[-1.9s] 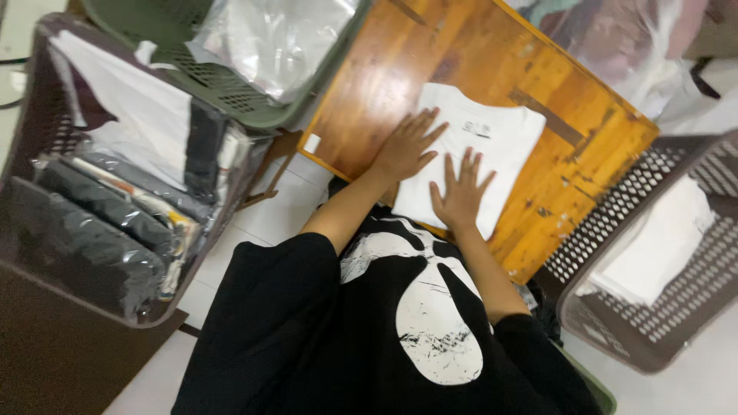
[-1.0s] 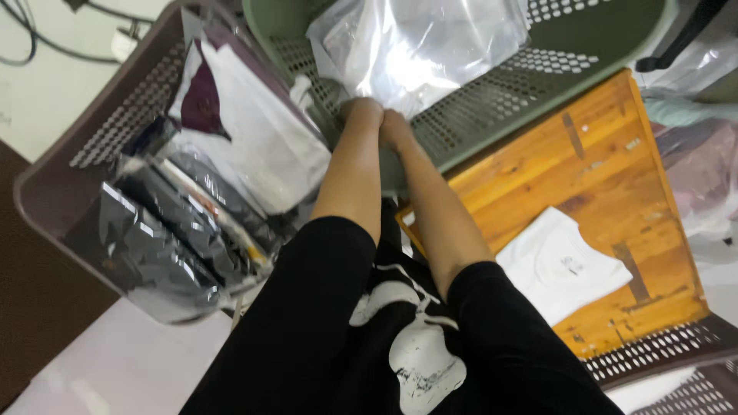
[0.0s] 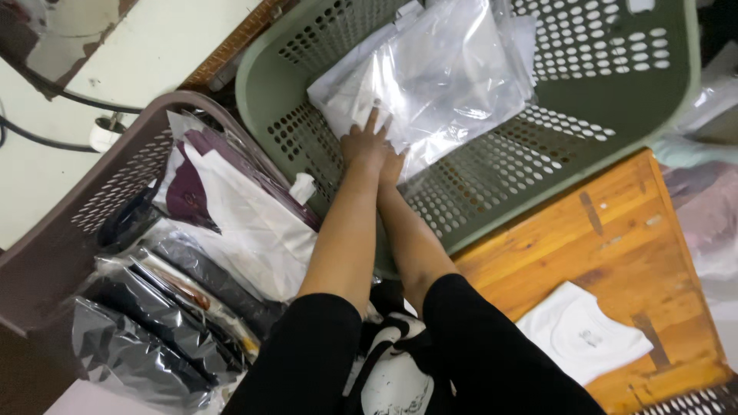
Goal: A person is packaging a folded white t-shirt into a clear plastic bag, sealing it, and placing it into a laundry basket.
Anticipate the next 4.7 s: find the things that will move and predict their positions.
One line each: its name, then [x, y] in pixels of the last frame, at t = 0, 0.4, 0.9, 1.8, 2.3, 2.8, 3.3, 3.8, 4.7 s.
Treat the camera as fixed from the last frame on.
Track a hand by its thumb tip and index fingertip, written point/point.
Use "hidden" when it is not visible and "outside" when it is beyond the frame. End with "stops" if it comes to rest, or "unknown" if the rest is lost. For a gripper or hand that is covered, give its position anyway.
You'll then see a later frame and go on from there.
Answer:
folded white t-shirt: [577, 340] [577, 340] [577, 340] [577, 340] [577, 340] [577, 340] [577, 340] [577, 340] [550, 346]
clear plastic bag: hidden [422, 118] [459, 352] [576, 367] [574, 373] [576, 373] [572, 364] [562, 333] [555, 307]
left hand: [387, 141]/[389, 123] [397, 146]/[380, 144] [429, 273]/[394, 226] [523, 363]/[540, 343] [519, 380]/[534, 358] [506, 386]/[523, 358] [511, 380]/[525, 347] [520, 358]/[550, 358] [514, 358]/[515, 352]
right hand: [357, 154]/[357, 155] [391, 194]/[389, 192] outside outside/[582, 405] outside/[570, 409] outside/[565, 411] outside/[569, 401] [556, 410]/[579, 408] [561, 374]/[561, 373]

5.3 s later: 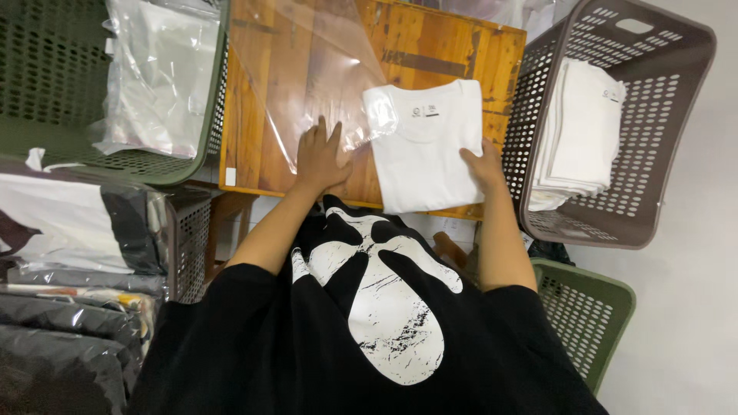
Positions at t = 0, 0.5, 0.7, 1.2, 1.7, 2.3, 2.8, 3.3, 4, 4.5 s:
folded white t-shirt: [427, 146] [429, 147] [420, 145] [422, 147] [436, 167] [402, 174] [398, 179] [390, 182] [392, 163] [394, 166]
clear plastic bag: [314, 75] [314, 66] [314, 66] [315, 67] [311, 63] [317, 69] [321, 76] [325, 75] [335, 70] [334, 73]
left hand: [349, 162]/[338, 124] [419, 161]/[399, 156] [420, 160]/[413, 158] [350, 143]/[350, 113] [336, 123]/[330, 121] [340, 124]/[338, 121] [342, 138]/[337, 131] [344, 136]/[340, 135] [350, 150]/[346, 135] [338, 133]/[345, 127]
right hand: [456, 150]/[468, 141] [450, 160]/[453, 138] [422, 158]/[426, 139] [419, 178]/[428, 143] [451, 189]/[447, 164] [424, 194]/[410, 171] [420, 201]/[405, 178] [420, 200]/[400, 180] [422, 181]/[404, 160] [424, 188]/[405, 165]

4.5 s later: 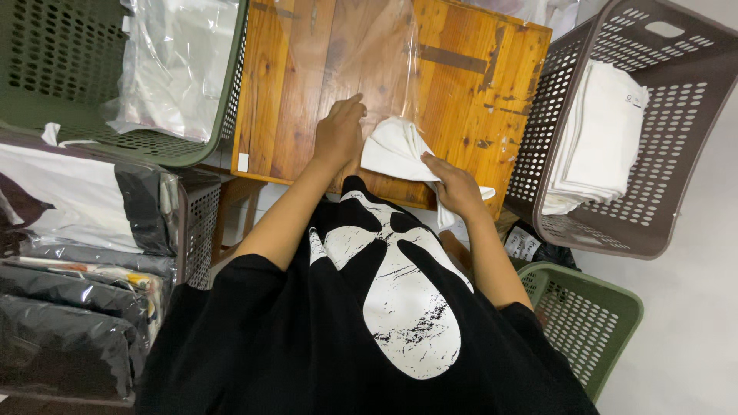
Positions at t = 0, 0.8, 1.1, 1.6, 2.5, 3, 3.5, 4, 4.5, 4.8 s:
folded white t-shirt: [409, 159] [402, 142] [387, 126] [392, 110] [383, 123] [386, 126] [390, 129] [390, 130] [395, 130] [396, 130]
clear plastic bag: [355, 60] [365, 62] [367, 66] [386, 82] [386, 78] [389, 84] [391, 86] [388, 86] [394, 88] [393, 89]
left hand: [355, 123]/[363, 116] [393, 144]/[401, 132] [410, 151]/[413, 145] [413, 169]/[416, 153] [357, 162]/[338, 135] [381, 194]/[350, 132] [365, 169]/[345, 132] [357, 165]/[346, 137] stops
right hand: [439, 183]/[420, 159] [418, 167]/[414, 138] [407, 163]/[401, 140] [411, 131]/[415, 102] [396, 161]/[396, 135] [414, 164]/[410, 132] [402, 161]/[403, 138] [404, 127]/[427, 100] [404, 115]/[430, 84] [387, 154]/[400, 131]

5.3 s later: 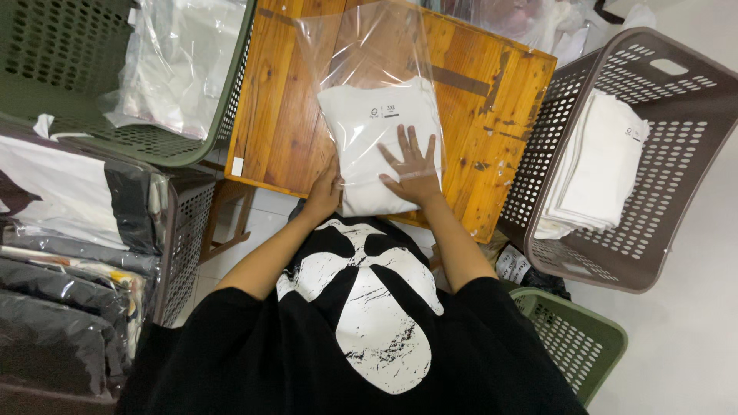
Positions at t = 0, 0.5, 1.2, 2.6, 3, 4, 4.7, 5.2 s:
folded white t-shirt: [378, 146] [377, 153] [374, 148] [378, 148] [378, 148] [385, 101] [382, 79] [374, 110]
clear plastic bag: [371, 98] [365, 98] [347, 96] [374, 111] [383, 135] [385, 103] [381, 84] [374, 116]
left hand: [342, 178]/[336, 151] [384, 175]/[384, 146] [373, 181]/[363, 148] [311, 154]/[314, 145] [316, 176]/[319, 168] [338, 165]/[327, 126] [337, 136]/[321, 126] [326, 174]/[334, 157]
right hand: [379, 177]/[378, 146] [375, 192]/[379, 163] [380, 195]/[382, 167] [428, 170]/[430, 170] [425, 203]/[428, 202] [407, 182]/[435, 153] [418, 153]/[423, 160] [402, 216]/[416, 209]

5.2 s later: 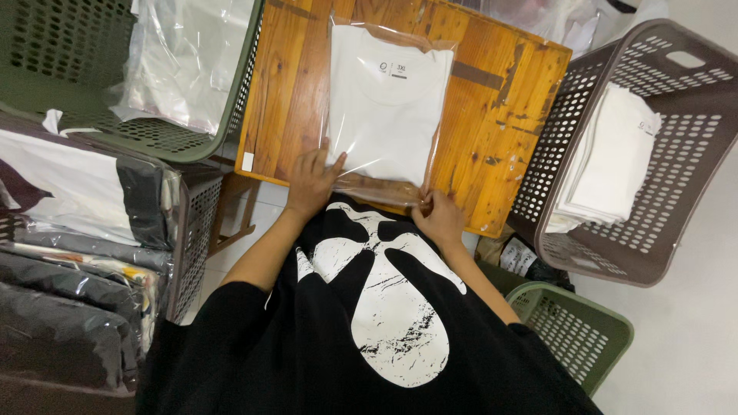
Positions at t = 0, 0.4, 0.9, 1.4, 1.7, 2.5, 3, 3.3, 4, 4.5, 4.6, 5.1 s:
folded white t-shirt: [386, 104] [390, 104] [390, 104] [379, 113] [378, 113] [383, 127] [382, 125] [382, 123] [385, 109] [386, 113] [385, 111] [387, 106]
clear plastic bag: [386, 110] [390, 109] [390, 105] [379, 118] [379, 119] [382, 130] [382, 128] [382, 128] [385, 114] stops
left hand: [338, 169]/[346, 152] [362, 165]/[364, 140] [373, 203]/[374, 153] [347, 151]/[332, 116] [349, 153]/[334, 119] [360, 163]/[357, 130] [400, 174]/[413, 143] [435, 170]/[445, 155] [430, 184]/[442, 172] [355, 139]/[352, 109] [356, 141]/[355, 112] [349, 150]/[343, 116]
right hand: [413, 211]/[427, 204] [366, 217]/[362, 183] [370, 162]/[385, 134] [373, 185]/[385, 155] [376, 162]/[408, 139] [367, 190]/[381, 160] [388, 189]/[393, 163] [395, 171]/[405, 157] [380, 172]/[386, 153] [373, 175]/[378, 151] [372, 172]/[376, 149] [389, 167]/[393, 141]

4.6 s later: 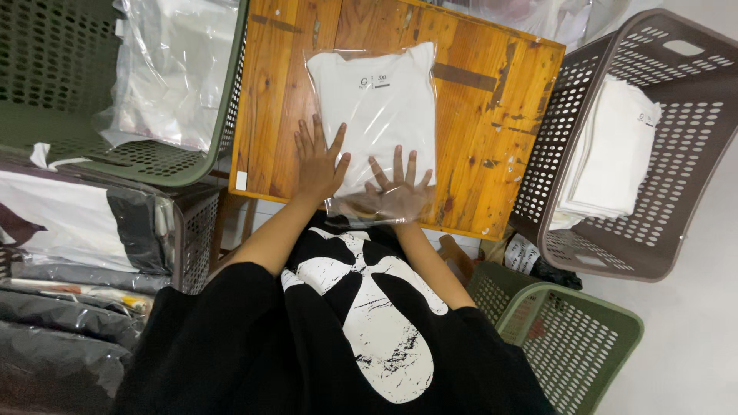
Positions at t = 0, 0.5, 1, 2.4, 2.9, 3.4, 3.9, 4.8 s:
folded white t-shirt: [376, 122] [378, 118] [383, 117] [367, 131] [363, 129] [366, 129] [378, 122] [392, 120]
clear plastic bag: [376, 131] [380, 129] [388, 130] [372, 137] [368, 136] [371, 135] [380, 132] [393, 127]
left hand: [349, 154]/[346, 124] [343, 163]/[333, 129] [306, 82]/[302, 71] [281, 102]/[281, 115] [280, 102]/[278, 106] [281, 104]/[279, 110] [304, 79]/[284, 60] [344, 193]/[336, 172]
right hand: [367, 184]/[370, 159] [384, 178]/[386, 151] [459, 204]/[460, 199] [379, 206]/[381, 206] [374, 206]/[375, 215] [373, 199]/[379, 207] [389, 201]/[399, 189] [365, 194]/[367, 162]

